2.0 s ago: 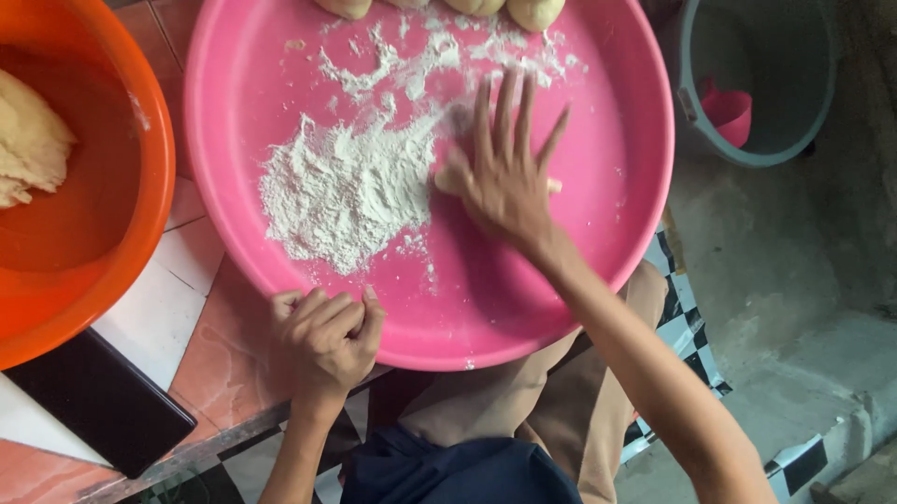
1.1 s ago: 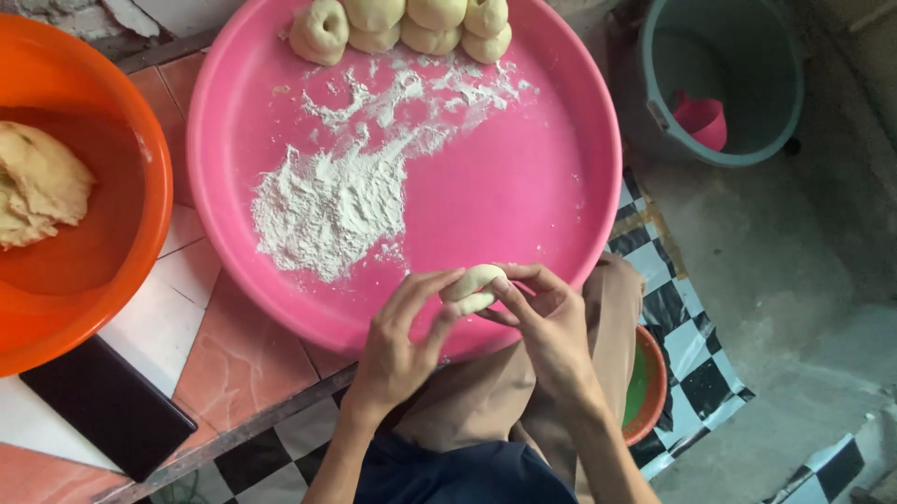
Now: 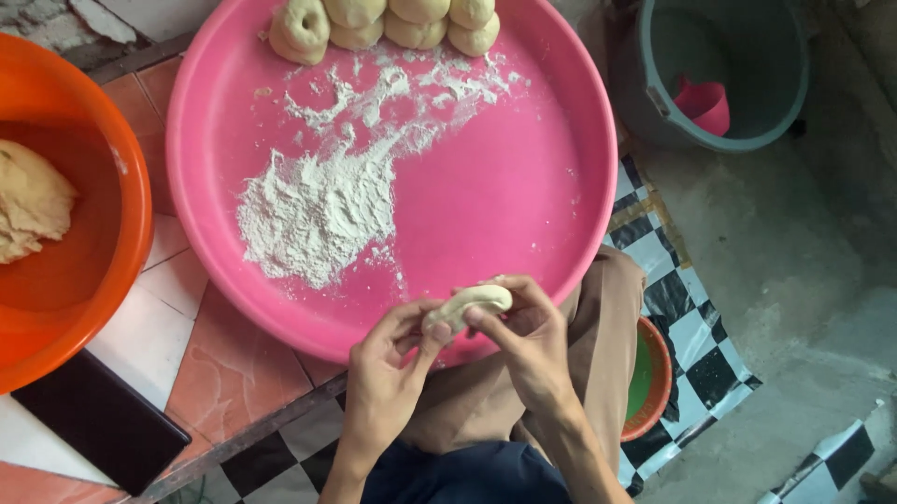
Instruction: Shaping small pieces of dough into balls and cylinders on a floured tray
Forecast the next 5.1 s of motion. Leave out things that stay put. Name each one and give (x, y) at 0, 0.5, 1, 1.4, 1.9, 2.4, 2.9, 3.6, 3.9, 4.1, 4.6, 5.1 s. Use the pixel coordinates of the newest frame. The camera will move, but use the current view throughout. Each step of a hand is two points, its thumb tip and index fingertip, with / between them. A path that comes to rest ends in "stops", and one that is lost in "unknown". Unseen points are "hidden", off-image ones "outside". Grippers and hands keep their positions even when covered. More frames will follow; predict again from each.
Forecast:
small piece of pale dough: (469, 305) (445, 314) (458, 325) (465, 338) (471, 326) (458, 327) (451, 336) (453, 329) (445, 320) (457, 316) (464, 331) (467, 334)
left hand: (451, 337)/(443, 305) (436, 336)/(430, 292) (463, 347)/(446, 287) (455, 362)/(455, 322) (476, 376)/(444, 367) (448, 356)/(388, 299) (433, 347)/(426, 317) (447, 349)/(423, 332) (451, 346)/(447, 355) (454, 374)/(457, 354) (467, 363)/(409, 298) (463, 360)/(448, 335)
right hand: (472, 318)/(484, 285) (453, 352)/(438, 287) (466, 361)/(474, 306) (473, 393)/(475, 346) (490, 344)/(514, 353) (480, 341)/(495, 299) (473, 349)/(480, 324) (475, 349)/(489, 339) (483, 369)/(481, 341) (472, 356)/(477, 342) (486, 347)/(491, 323) (474, 362)/(483, 337)

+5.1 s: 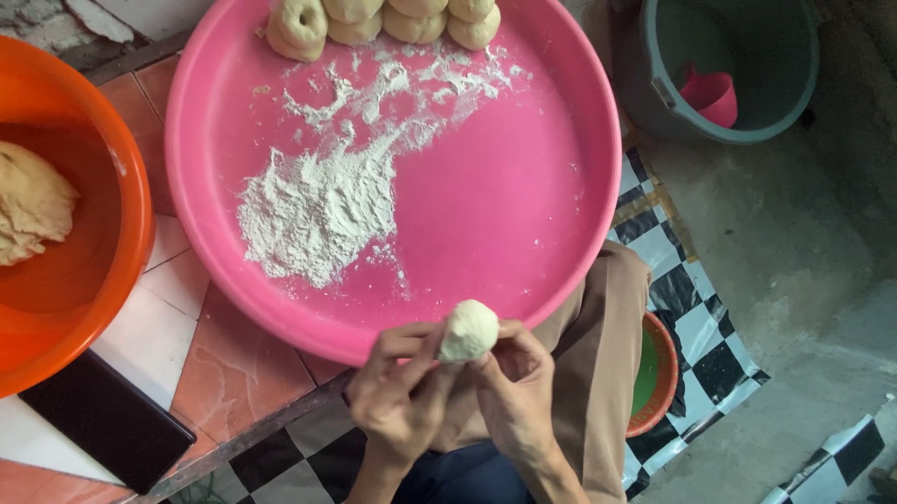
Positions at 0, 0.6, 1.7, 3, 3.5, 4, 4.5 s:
small piece of pale dough: (468, 330) (457, 338) (446, 330) (454, 349) (475, 363) (467, 334) (463, 333)
left hand: (464, 357)/(447, 332) (445, 359)/(447, 364) (436, 347)/(432, 335) (464, 364)/(428, 333) (477, 390)/(461, 351) (454, 366)/(445, 350) (458, 356)/(441, 353)
right hand: (475, 359)/(485, 334) (486, 341)/(500, 312) (478, 347)/(465, 309) (482, 346)/(469, 322) (496, 382)/(498, 359) (486, 357)/(497, 344) (471, 351)/(491, 346)

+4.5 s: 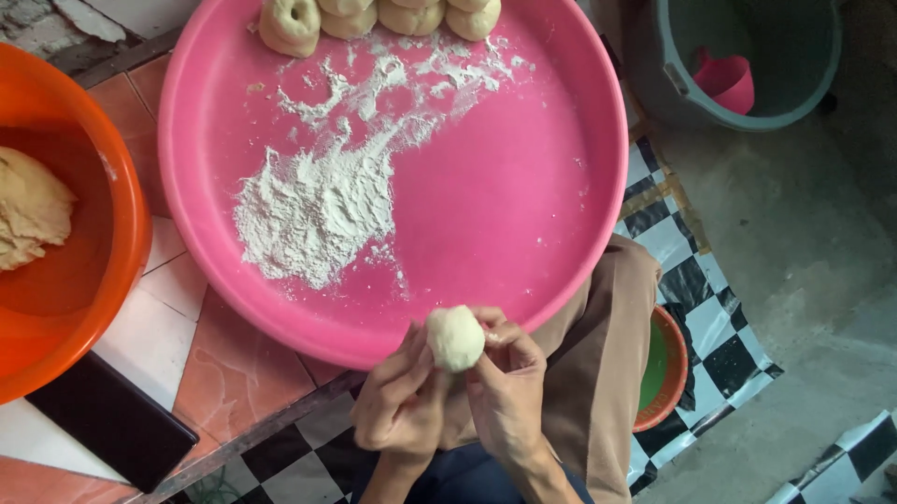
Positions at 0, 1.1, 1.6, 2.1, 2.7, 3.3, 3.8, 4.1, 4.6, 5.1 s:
small piece of pale dough: (454, 337) (474, 342) (482, 266) hidden hidden (475, 244) (471, 257) (468, 265) (466, 207) hidden
left hand: (449, 360)/(431, 359) (465, 380)/(439, 349) (362, 321)/(355, 306) (360, 303)/(357, 339) (351, 304)/(355, 341) (362, 303)/(364, 336) (359, 298)/(362, 333) (356, 299)/(348, 351) (373, 309)/(369, 345) (359, 301)/(363, 338)
right hand: (463, 355)/(483, 350) (492, 365)/(498, 326) (506, 262)/(487, 252) (429, 293)/(457, 232) (435, 92)/(478, 25) (431, 290)/(477, 222) (424, 97)/(470, 33) (456, 317)/(462, 250) (446, 263)/(475, 196) (421, 117)/(466, 49)

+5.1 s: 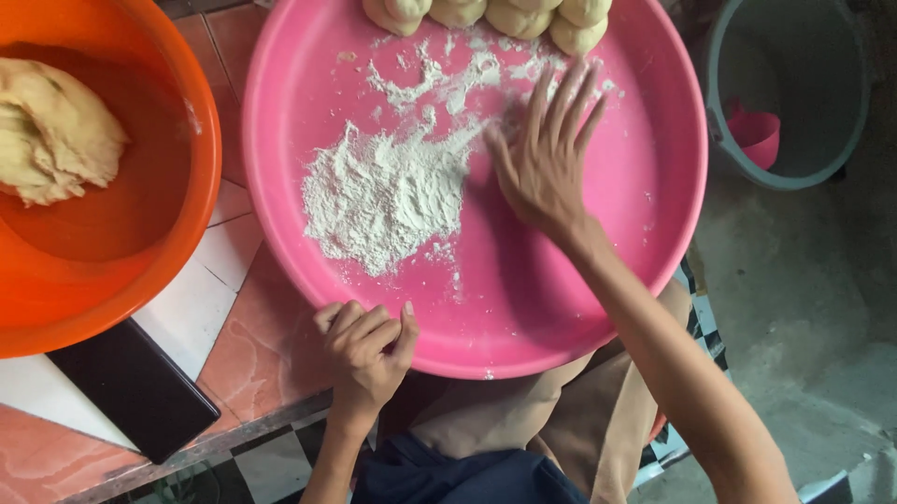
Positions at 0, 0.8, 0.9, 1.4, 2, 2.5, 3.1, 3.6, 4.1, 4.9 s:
small piece of pale dough: hidden hidden hidden (520, 242) (518, 233) (514, 243) (510, 255) (508, 202) (509, 258) hidden
left hand: (403, 306)/(401, 345) (401, 305)/(397, 349) (396, 307)/(396, 347) (401, 311)/(390, 355) (390, 307)/(388, 350) (396, 312)/(388, 351) (398, 315)/(388, 359) (388, 307)/(386, 351) stops
right hand: (491, 125)/(552, 65) (482, 103)/(544, 34) (471, 136)/(531, 68) (477, 279)/(521, 213) (463, 272)/(517, 197) (485, 134)/(529, 72) (450, 307)/(505, 235) (448, 197)/(507, 125) (537, 275)/(520, 241) (470, 198)/(518, 124)

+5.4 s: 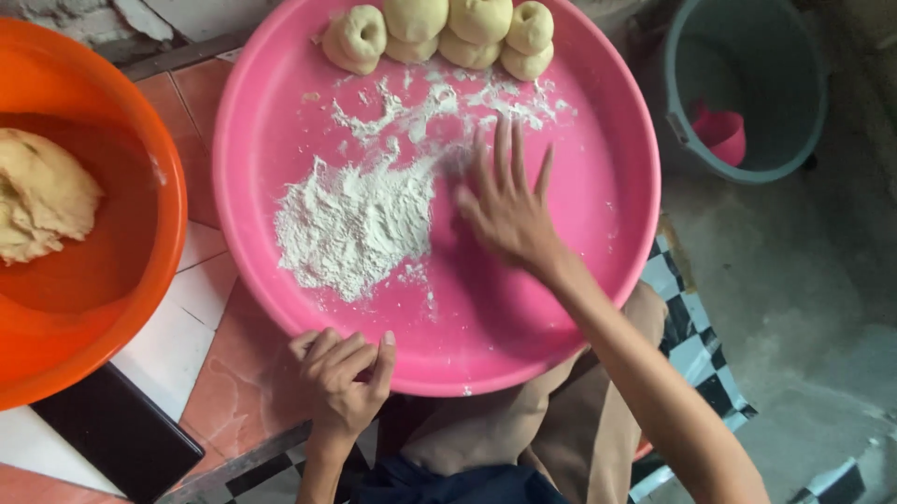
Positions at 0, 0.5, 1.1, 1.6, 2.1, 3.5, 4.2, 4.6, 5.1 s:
small piece of pale dough: hidden (490, 259) (490, 261) (490, 262) (489, 228) (496, 261) (496, 266) hidden hidden
left hand: (385, 334)/(376, 377) (369, 334)/(371, 378) (367, 344)/(369, 386) (374, 356)/(369, 400) (362, 336)/(356, 380) (360, 331)/(365, 367) (359, 325)/(358, 368) (352, 330)/(356, 369) (361, 329)/(360, 368)
right hand: (459, 193)/(482, 130) (438, 303)/(480, 230) (436, 160)/(476, 97) (454, 280)/(462, 220) (433, 244)/(474, 179) (448, 312)/(489, 241) (455, 323)/(483, 255) (445, 208)/(475, 145) (456, 209)/(486, 152)

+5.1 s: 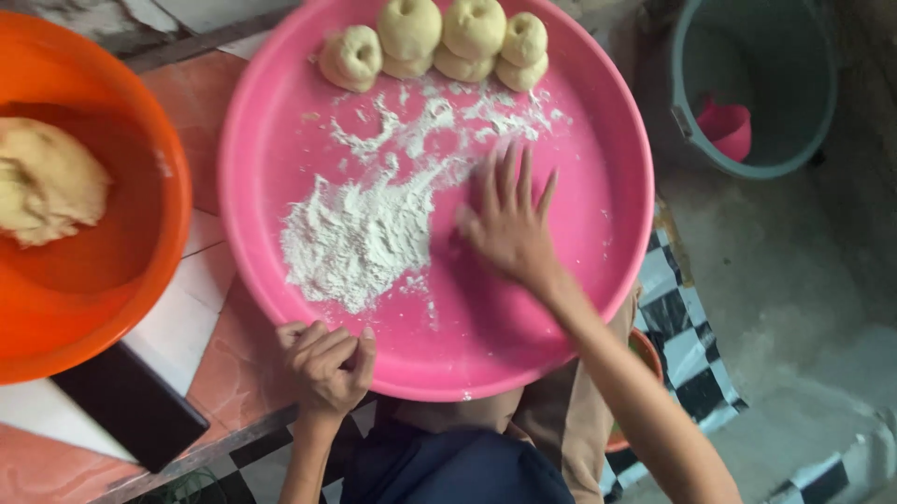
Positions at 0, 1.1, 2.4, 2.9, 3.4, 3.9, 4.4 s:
small piece of pale dough: hidden (504, 246) (491, 271) (498, 204) (494, 256) (491, 271) (491, 260)
right hand: (460, 211)/(492, 154) (447, 233)/(479, 174) (437, 304)/(475, 235) (465, 154)/(506, 99) (437, 269)/(477, 204) (442, 296)/(468, 228) (451, 285)/(491, 224)

